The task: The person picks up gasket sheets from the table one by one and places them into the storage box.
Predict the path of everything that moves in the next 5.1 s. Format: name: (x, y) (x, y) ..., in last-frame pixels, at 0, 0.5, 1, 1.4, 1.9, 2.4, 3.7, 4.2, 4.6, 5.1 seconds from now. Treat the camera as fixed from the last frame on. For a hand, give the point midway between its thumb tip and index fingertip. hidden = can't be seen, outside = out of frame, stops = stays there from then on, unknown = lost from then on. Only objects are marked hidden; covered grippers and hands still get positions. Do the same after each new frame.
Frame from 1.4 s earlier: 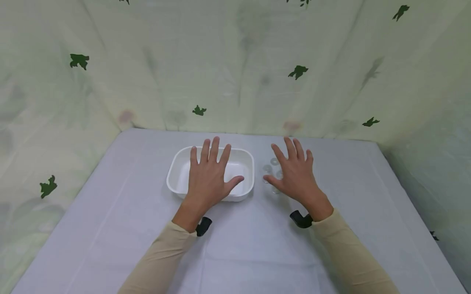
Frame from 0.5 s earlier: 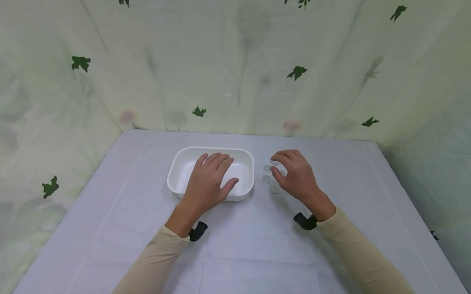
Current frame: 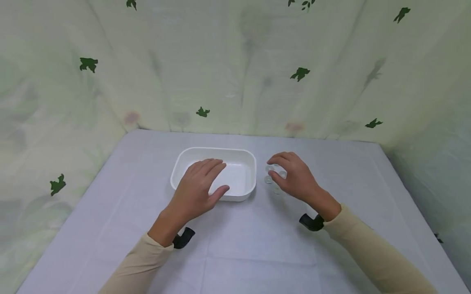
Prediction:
left hand: (219, 176) (206, 176) (185, 176) (173, 176) stops
right hand: (261, 169) (267, 169) (271, 168) (276, 164) (278, 164) (278, 164) (292, 167) stops

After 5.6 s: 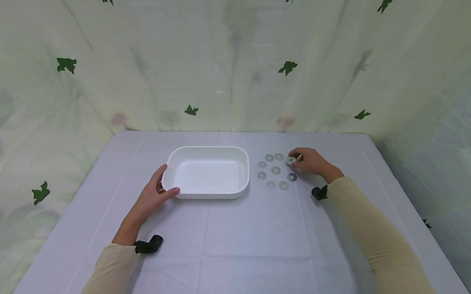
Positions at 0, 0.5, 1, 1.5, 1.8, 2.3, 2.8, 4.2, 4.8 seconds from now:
metal washer gasket: (291, 161) (287, 151) (271, 147) (251, 146) (238, 149) (220, 154) (211, 157) (206, 161) (205, 161)
right hand: (283, 161) (278, 152) (264, 148) (243, 147) (230, 151) (212, 156) (203, 159) (198, 163) (198, 164)

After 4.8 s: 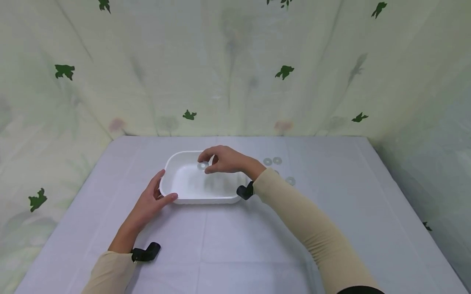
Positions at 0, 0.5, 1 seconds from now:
right hand: (196, 168) (194, 166) (211, 165)

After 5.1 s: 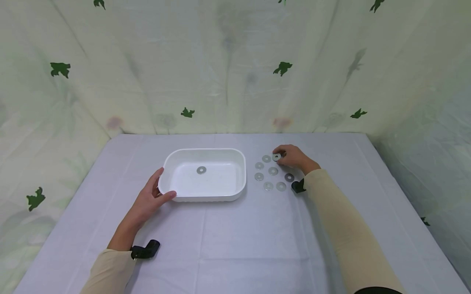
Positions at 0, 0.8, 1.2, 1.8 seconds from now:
metal washer gasket: (277, 157) (275, 151) (267, 147) hidden
right hand: (269, 158) (266, 152) (259, 149) unknown

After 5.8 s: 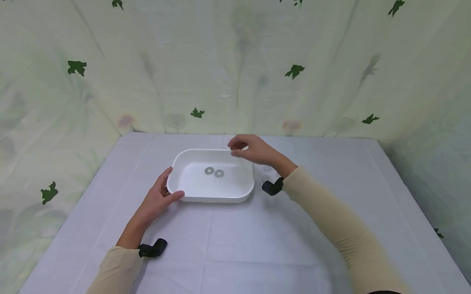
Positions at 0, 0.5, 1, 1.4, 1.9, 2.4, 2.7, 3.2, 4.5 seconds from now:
metal washer gasket: hidden (298, 182) (298, 182) (298, 182) (298, 180) (298, 180) (298, 180) (297, 179) (290, 167)
right hand: (224, 151) (268, 159) (292, 175) (293, 180) (291, 180) (290, 181) (290, 181) (290, 180) (282, 168)

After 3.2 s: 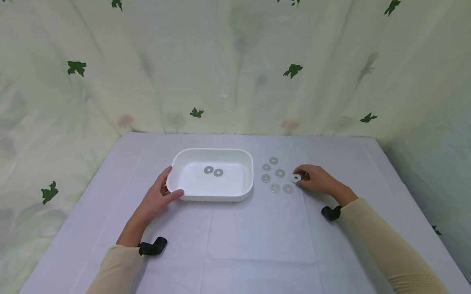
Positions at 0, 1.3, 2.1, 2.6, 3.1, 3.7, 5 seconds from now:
metal washer gasket: (296, 178) (288, 166) (266, 156) (244, 153) (225, 160) (210, 167) (206, 185)
right hand: (289, 179) (280, 167) (258, 159) (236, 156) (218, 162) (203, 167) (199, 167)

